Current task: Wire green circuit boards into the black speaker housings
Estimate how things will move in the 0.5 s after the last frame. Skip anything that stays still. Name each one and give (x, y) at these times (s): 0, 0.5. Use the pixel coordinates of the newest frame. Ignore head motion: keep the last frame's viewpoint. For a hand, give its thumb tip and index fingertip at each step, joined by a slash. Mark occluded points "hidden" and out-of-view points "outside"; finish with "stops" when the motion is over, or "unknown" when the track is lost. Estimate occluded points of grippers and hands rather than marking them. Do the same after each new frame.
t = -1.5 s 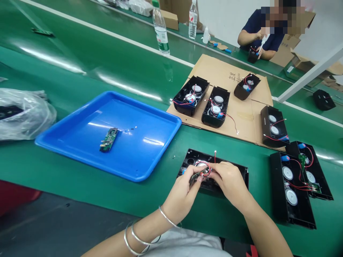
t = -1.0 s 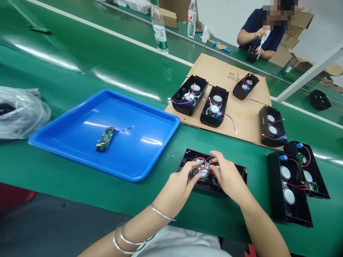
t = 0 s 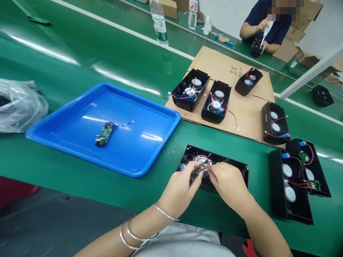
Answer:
right hand: (210, 170)/(210, 177) (207, 170)/(207, 165)

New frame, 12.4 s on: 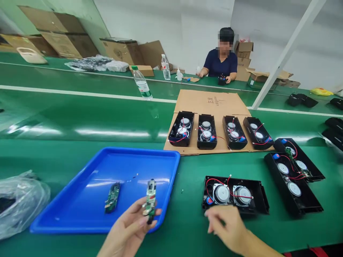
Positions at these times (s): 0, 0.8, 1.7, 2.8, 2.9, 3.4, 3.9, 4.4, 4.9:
green circuit board: (151, 201) (189, 204) (194, 211) (195, 211) (193, 212) (199, 219) (216, 231) (222, 200) (216, 199)
left hand: (160, 215)/(156, 200) (195, 222)/(192, 196) (194, 218)/(201, 206) (198, 221)/(199, 210) (197, 226)/(200, 215) (203, 232)/(205, 226) (222, 238)/(220, 227) (227, 206)/(223, 197) (223, 202)/(218, 193)
right hand: (208, 216)/(201, 222) (202, 201)/(199, 203) (206, 207)/(207, 214) (202, 213)/(198, 213) (203, 217)/(196, 216) (208, 217)/(199, 220) (250, 192)/(249, 191) (247, 194)/(247, 196) (231, 196)/(227, 200)

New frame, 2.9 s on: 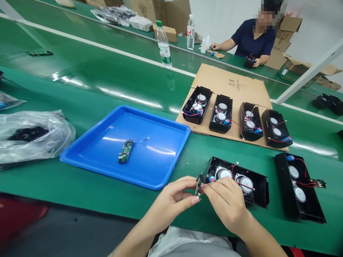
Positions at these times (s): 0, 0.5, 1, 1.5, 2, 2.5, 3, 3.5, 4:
green circuit board: (198, 186) (203, 194) (215, 210) (226, 185) (220, 182) (223, 184) (224, 186) (221, 182) (228, 183)
left hand: (201, 200)/(204, 191) (205, 207)/(207, 202) (220, 218)/(220, 208) (230, 191)/(227, 182) (227, 187)/(223, 177) (226, 188)/(230, 181) (225, 187)/(232, 184) (225, 184)/(223, 180) (229, 184)/(229, 180)
right hand: (208, 193)/(201, 191) (213, 195)/(204, 195) (255, 186)/(254, 184) (253, 186)/(252, 188) (236, 183)/(231, 186) (232, 185)/(228, 189) (232, 183)/(226, 183) (243, 177)/(242, 176) (240, 185)/(232, 186)

